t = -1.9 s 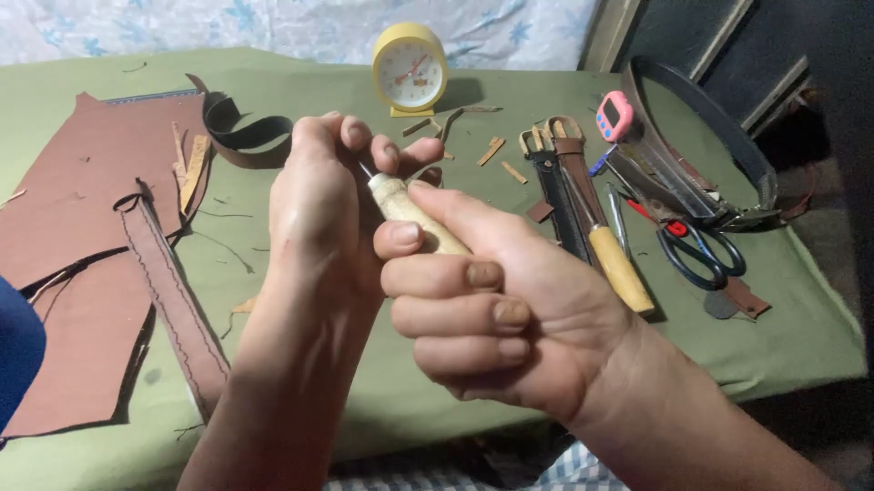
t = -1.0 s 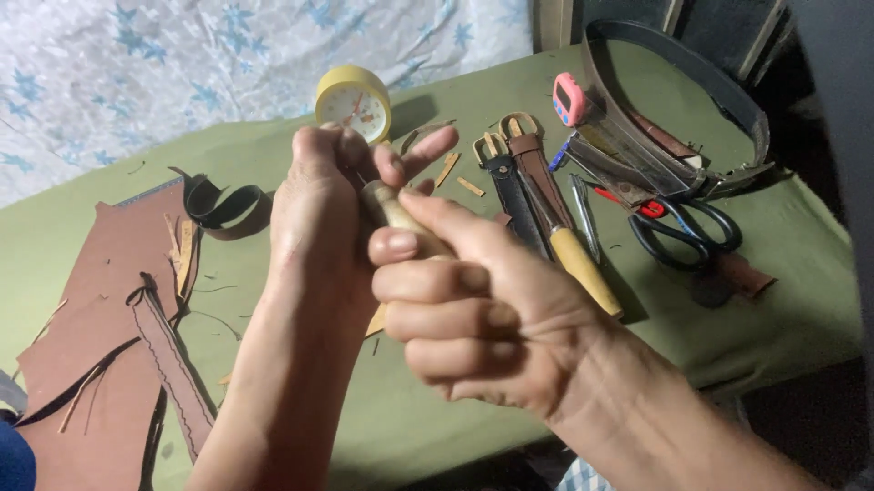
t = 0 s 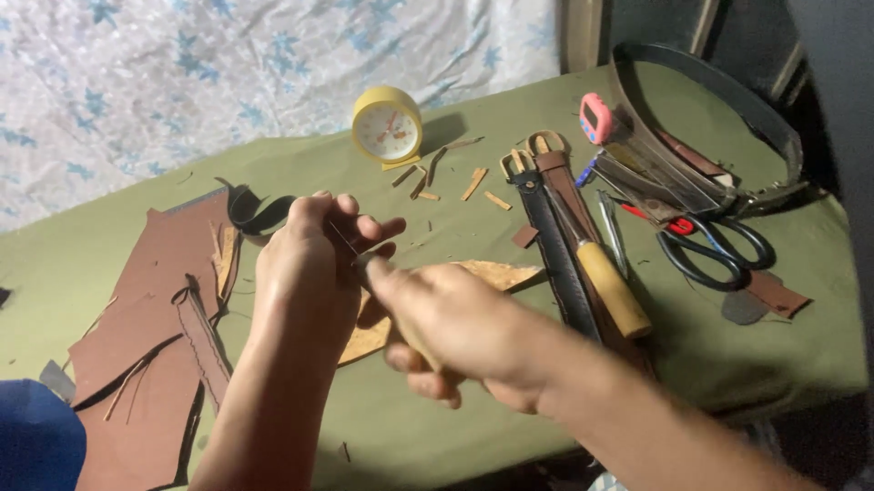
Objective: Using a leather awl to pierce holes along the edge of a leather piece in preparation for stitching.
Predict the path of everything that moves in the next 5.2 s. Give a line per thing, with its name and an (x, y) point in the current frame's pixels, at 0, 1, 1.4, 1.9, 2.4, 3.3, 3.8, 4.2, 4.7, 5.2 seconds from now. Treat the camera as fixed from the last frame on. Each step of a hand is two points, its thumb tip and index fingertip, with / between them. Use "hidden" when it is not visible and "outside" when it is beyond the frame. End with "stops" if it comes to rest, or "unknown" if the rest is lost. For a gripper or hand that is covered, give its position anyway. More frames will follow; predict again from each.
awl with pale wooden handle: (382, 289) (349, 290) (342, 268) (343, 284) (322, 276) (304, 266) (314, 293) (307, 289) (350, 297) (361, 309)
tiny brown leather piece: hidden hidden hidden hidden hidden (226, 203) (240, 207) (251, 210) (294, 235) (322, 252)
left hand: (327, 212)/(350, 210) (305, 233)/(318, 234) (312, 231)/(313, 230) (300, 234)/(303, 238) (292, 230)/(299, 235) (218, 200)/(244, 177) (252, 202)/(254, 217) (241, 221)/(278, 180) (290, 240)/(331, 237) (318, 263)/(326, 267)
right hand: (371, 258)/(383, 319) (337, 263)/(336, 310) (362, 255)/(365, 283) (332, 282)/(366, 328) (332, 256)/(324, 293) (298, 271)/(323, 298) (307, 253)/(324, 311) (305, 252)/(285, 307) (319, 305)/(307, 222) (331, 305)/(324, 245)

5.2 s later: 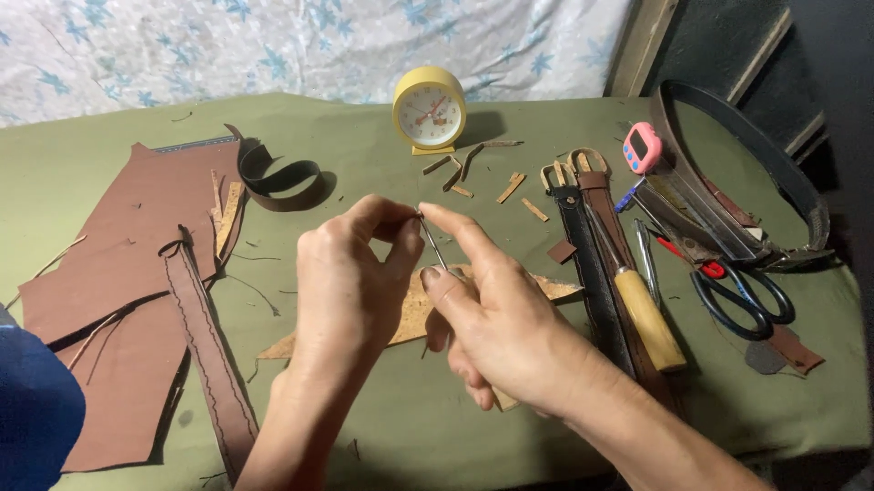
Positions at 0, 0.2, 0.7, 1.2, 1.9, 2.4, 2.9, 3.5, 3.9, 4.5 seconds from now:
awl with pale wooden handle: (455, 286) (454, 316) (468, 293) (459, 300) (455, 274) (459, 290) (457, 296) (454, 310) (446, 317) (450, 340)
tiny brown leather piece: (418, 215) (411, 217) (413, 199) (404, 211) (397, 196) (412, 208) hidden hidden hidden hidden
left hand: (412, 227)/(416, 232) (403, 228)/(408, 235) (413, 213)/(418, 221) (397, 227)/(395, 234) (392, 208)/(399, 207) (410, 204)/(417, 208) (409, 220)/(417, 231) (414, 242)/(416, 252) (413, 255)/(412, 268) (402, 244)/(416, 241)
right hand: (432, 275)/(419, 209) (430, 267)/(411, 219) (439, 241)/(414, 196) (432, 246)/(402, 208) (418, 272)/(430, 210) (436, 295)/(417, 201) (435, 291)/(412, 222) (438, 302)/(418, 251) (417, 293)/(411, 274) (421, 295)/(429, 332)

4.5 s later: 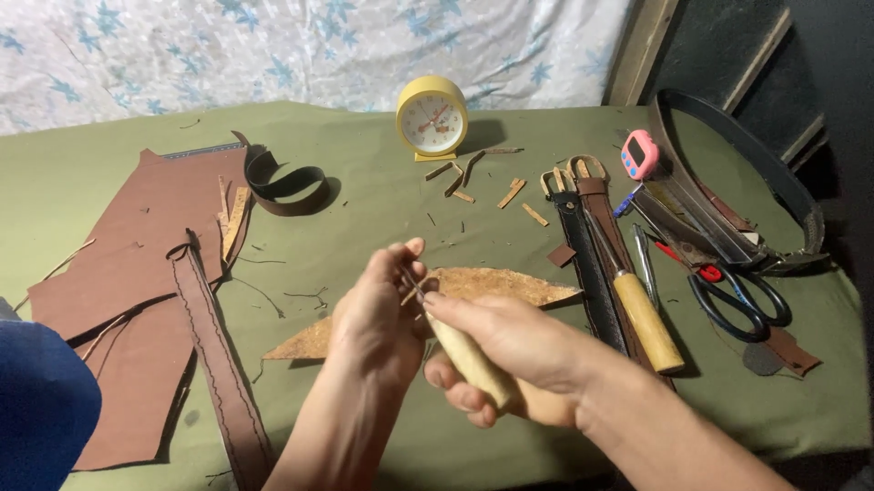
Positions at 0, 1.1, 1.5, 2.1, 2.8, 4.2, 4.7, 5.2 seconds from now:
awl with pale wooden handle: (452, 341) (449, 319) (434, 310) (433, 312) (440, 317) (436, 300) (419, 291) (434, 307)
left hand: (405, 248)/(419, 244) (396, 259)/(414, 267) (400, 266)/(415, 274) (404, 269)/(412, 279) (389, 240)/(400, 242) (382, 237)/(395, 243) (361, 216)/(397, 206) (360, 223)/(410, 207)
right hand: (424, 297)/(432, 333) (429, 282)/(434, 323) (427, 320)/(454, 356) (424, 320)/(453, 358) (418, 274)/(421, 324) (411, 253)/(423, 306) (408, 270)/(422, 327) (414, 261)/(417, 321)

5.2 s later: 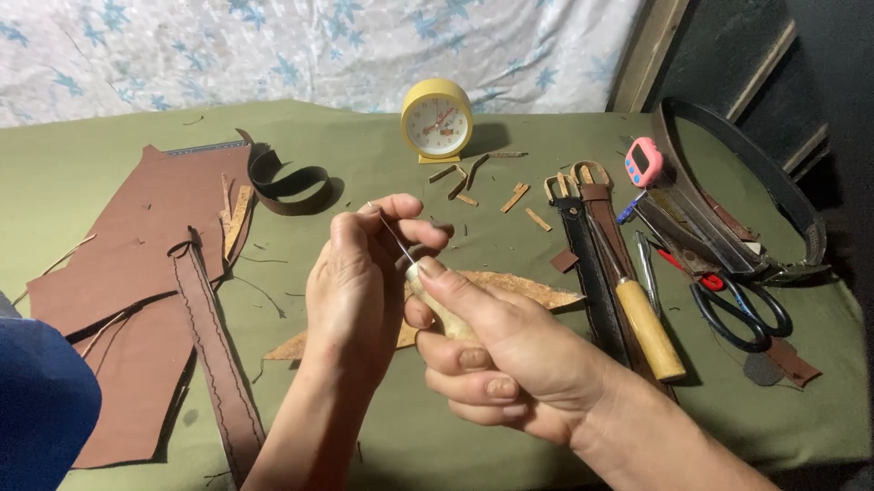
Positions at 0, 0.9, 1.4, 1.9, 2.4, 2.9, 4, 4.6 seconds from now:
awl with pale wooden handle: (441, 308) (439, 287) (433, 291) (409, 310) (392, 323) (371, 321) (516, 367) (508, 369)
tiny brown leather piece: (376, 210) (380, 211) (374, 218) (368, 244) (352, 253) (336, 262) (476, 278) (468, 282)
left hand: (368, 222)/(417, 207) (373, 218)/(396, 210) (364, 219)/(383, 211) (360, 228)/(383, 229) (354, 236)/(358, 241) (332, 270)/(337, 266) (465, 289)/(472, 285) (462, 291)/(463, 291)
right hand: (422, 261)/(423, 322) (418, 289)/(435, 331) (407, 293)/(429, 333) (405, 285)/(392, 331) (375, 297)/(384, 325) (354, 317)/(373, 344) (490, 307)/(470, 283) (484, 312)/(463, 287)

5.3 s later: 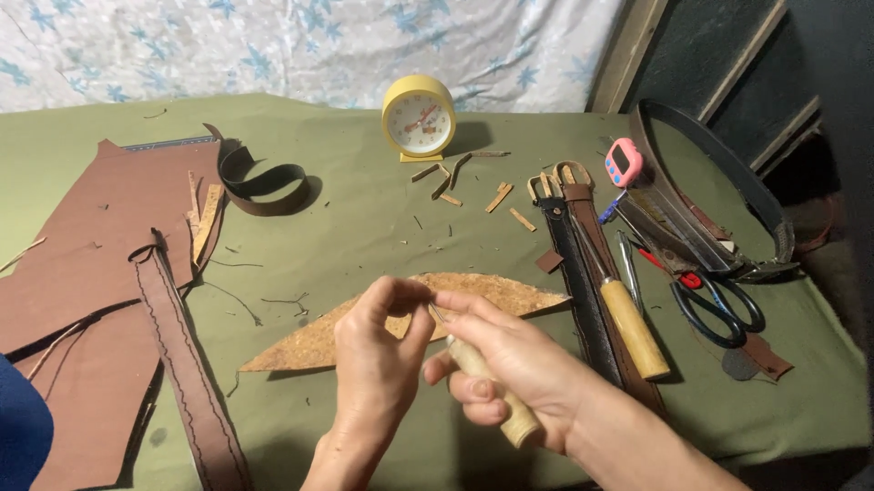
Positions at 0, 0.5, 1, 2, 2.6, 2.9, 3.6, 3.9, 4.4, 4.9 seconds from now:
awl with pale wooden handle: (474, 364) (464, 385) (470, 365) (476, 365) (472, 372) (493, 339) (487, 346) (477, 374) (471, 370) (464, 348)
right hand: (446, 322)/(425, 298) (435, 340)/(426, 309) (444, 328)/(426, 294) (453, 336)/(435, 298) (450, 332)/(430, 303) (472, 314)/(450, 312) (459, 322)/(433, 314) (445, 346)/(438, 317) (441, 346)/(452, 379) (448, 345)/(467, 364)

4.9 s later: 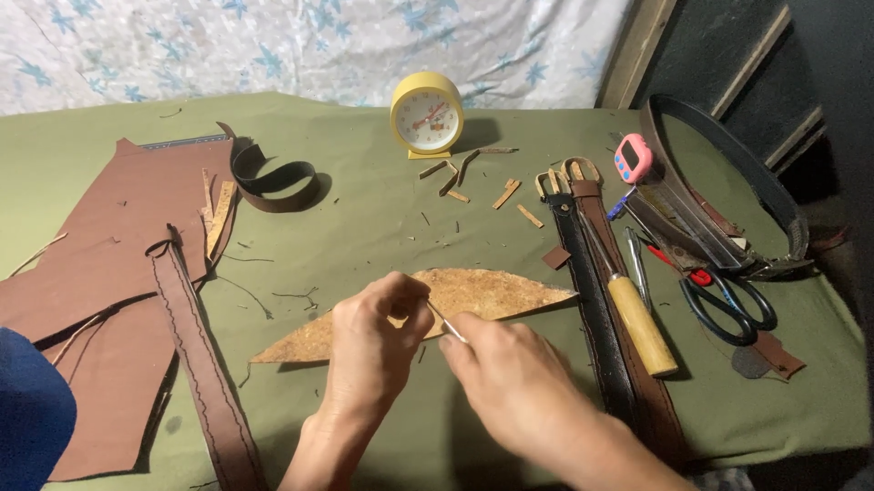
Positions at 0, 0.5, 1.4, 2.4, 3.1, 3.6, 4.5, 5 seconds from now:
awl with pale wooden handle: (467, 345) (467, 346) (496, 337) (504, 328) (482, 357) (479, 358) (497, 337) (476, 344)
left hand: (420, 308)/(425, 306) (415, 301)/(425, 300) (420, 296)/(430, 291) (425, 290)/(430, 290) (433, 315)/(438, 304) (430, 315)/(435, 320) (425, 300)/(438, 287) (424, 297)/(437, 286)
right hand: (451, 341)/(469, 360) (448, 335)/(435, 359) (478, 303)/(468, 302) (491, 316)/(485, 291) (463, 352)/(479, 375) (455, 358)/(473, 376) (474, 320)/(457, 303) (458, 337)/(460, 369)

